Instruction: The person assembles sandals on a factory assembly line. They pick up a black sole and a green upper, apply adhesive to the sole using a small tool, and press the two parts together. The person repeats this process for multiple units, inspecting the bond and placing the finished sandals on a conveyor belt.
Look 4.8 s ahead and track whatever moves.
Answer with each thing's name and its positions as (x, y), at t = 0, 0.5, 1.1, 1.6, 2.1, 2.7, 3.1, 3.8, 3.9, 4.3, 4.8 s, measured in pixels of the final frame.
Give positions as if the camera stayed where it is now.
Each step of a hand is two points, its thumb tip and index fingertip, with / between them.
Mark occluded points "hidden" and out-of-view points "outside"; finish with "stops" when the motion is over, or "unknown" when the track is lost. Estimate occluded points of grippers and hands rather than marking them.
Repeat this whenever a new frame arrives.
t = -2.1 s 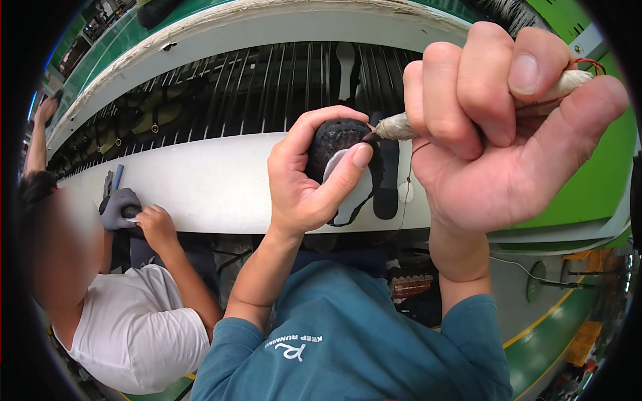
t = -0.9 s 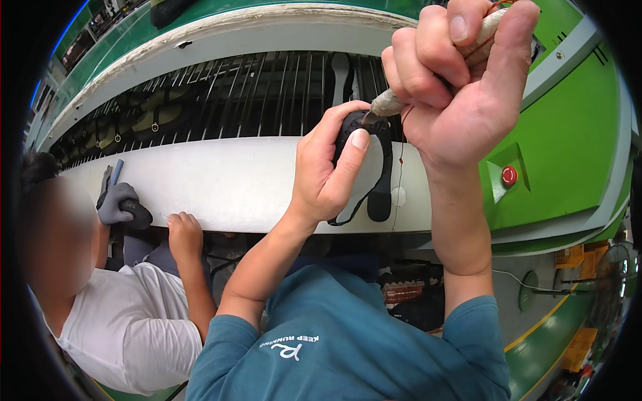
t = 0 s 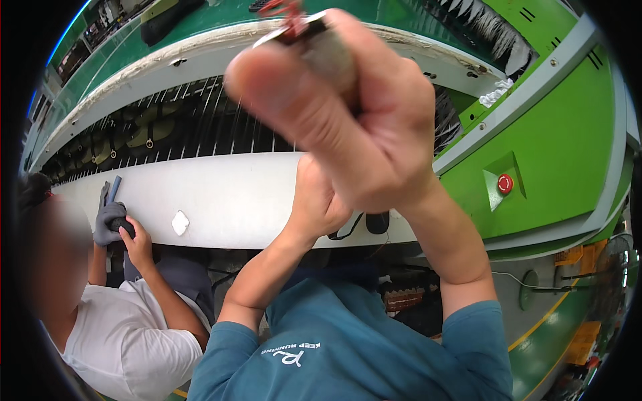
green and black sandal upper on a last: (347, 223) (362, 186) (357, 180) (343, 181) (345, 173) (348, 177) (348, 192) (361, 198) (356, 198) (342, 186) (337, 176)
black sole: (377, 221) (377, 221) (377, 221) (377, 221) (377, 221) (377, 221) (377, 221) (390, 178) (399, 169) (407, 210) (359, 215)
small tape-wrapped tool with wire: (316, 60) (434, 70) (404, 82) (387, 77) (380, 91) (408, 100) (428, 173) (440, 197) stops
left hand: (363, 169)/(366, 135) (360, 153)/(361, 128) (350, 153)/(351, 128) (339, 134)/(345, 117) (344, 129)/(345, 115) (351, 137)/(352, 109) (350, 155)/(358, 139) (365, 169)/(367, 153) (360, 166)/(363, 149) (357, 179)/(356, 135) (346, 185)/(352, 136)
right hand: (220, 89)/(261, 77) (513, 25)/(429, 33) (502, 1)/(448, 36) (495, 14)/(431, 43) (493, 23)/(438, 37) (472, 26)/(426, 50) (417, 169)/(421, 162) (370, 156)/(381, 151) (383, 145)/(386, 144) (408, 200)/(398, 194) (365, 221)/(358, 222)

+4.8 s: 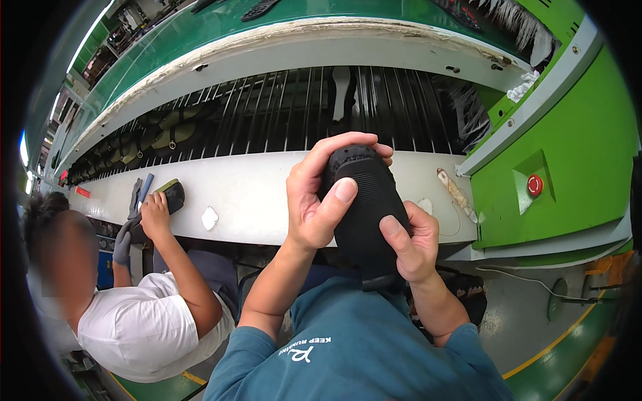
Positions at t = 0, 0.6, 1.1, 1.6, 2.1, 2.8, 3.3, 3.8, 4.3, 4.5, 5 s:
green and black sandal upper on a last: (349, 175) (349, 171) (347, 172) (348, 173) (350, 174) (348, 192) (345, 183) (358, 180) (362, 183) (348, 188) (309, 205)
black sole: (369, 216) (364, 217) (367, 213) (366, 212) (367, 218) (358, 230) (363, 199) (351, 189) (367, 188) (363, 200) (313, 230)
left hand: (356, 184)/(366, 134) (336, 177)/(368, 134) (248, 169)/(366, 133) (278, 163)/(364, 136) (352, 182)/(366, 139) (364, 194)/(370, 161) (317, 117)/(377, 113) (335, 105)/(378, 126) (352, 158)/(365, 137) (344, 182)/(359, 152) (287, 227)/(300, 186)
right hand: (382, 222)/(376, 222) (381, 219)/(376, 220) (379, 215)/(376, 222) (378, 217)/(376, 226) (379, 221)/(377, 229) (373, 232)/(377, 241) (360, 163)/(373, 170) (370, 125)/(382, 137) (361, 173)/(378, 163) (344, 208)/(368, 190) (319, 221)/(340, 212)

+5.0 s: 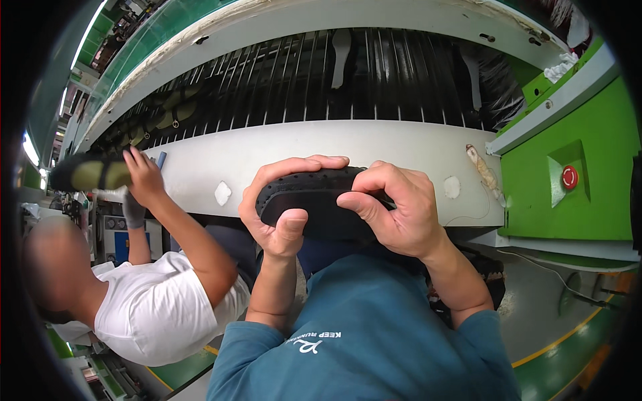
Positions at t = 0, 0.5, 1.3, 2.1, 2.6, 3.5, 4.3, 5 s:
green and black sandal upper on a last: (323, 185) (314, 192) (386, 226) (318, 175) (374, 163) (361, 159) (335, 151) (360, 218)
black sole: (329, 213) (316, 220) (404, 255) (345, 195) (408, 188) (422, 209) (352, 166) (372, 232)
left hand: (295, 215)/(313, 163) (283, 212)/(296, 179) (397, 262)/(410, 197) (320, 172)/(318, 142) (352, 231)/(330, 194) (402, 164)/(349, 91) (280, 107)/(318, 90) (351, 151)/(380, 154)
right hand: (335, 203)/(360, 193) (321, 209)/(348, 200) (393, 273)/(365, 182) (383, 229)/(404, 202) (415, 152)/(434, 129) (397, 200)/(422, 192) (323, 166)/(357, 125) (381, 200)/(391, 184)

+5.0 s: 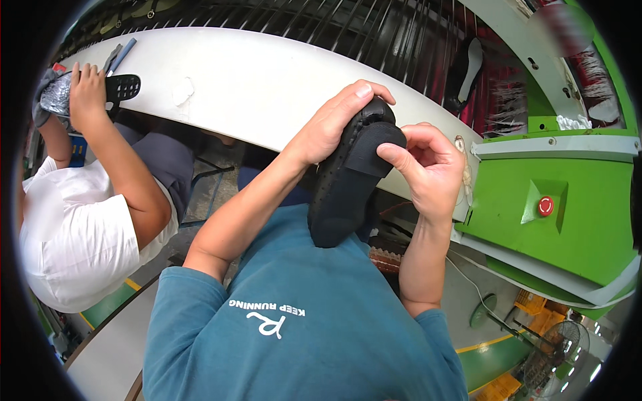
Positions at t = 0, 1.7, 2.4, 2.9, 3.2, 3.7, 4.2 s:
green and black sandal upper on a last: (344, 160) (361, 164) (355, 167) (352, 104) (353, 91) (329, 99) (315, 109)
black sole: (353, 180) (351, 204) (350, 207) (368, 168) (369, 157) (327, 112) (313, 135)
left hand: (364, 86)/(387, 104) (371, 186)/(391, 123) (366, 185)/(383, 133) (361, 142)/(368, 54) (366, 128)/(368, 36) (270, 70)/(279, 50) (273, 104)/(256, 74)
right hand: (379, 148)/(393, 137) (371, 189)/(399, 169) (366, 185)/(386, 176) (368, 143)/(398, 130) (381, 119)/(403, 118) (354, 127)/(371, 108) (369, 140)/(374, 131)

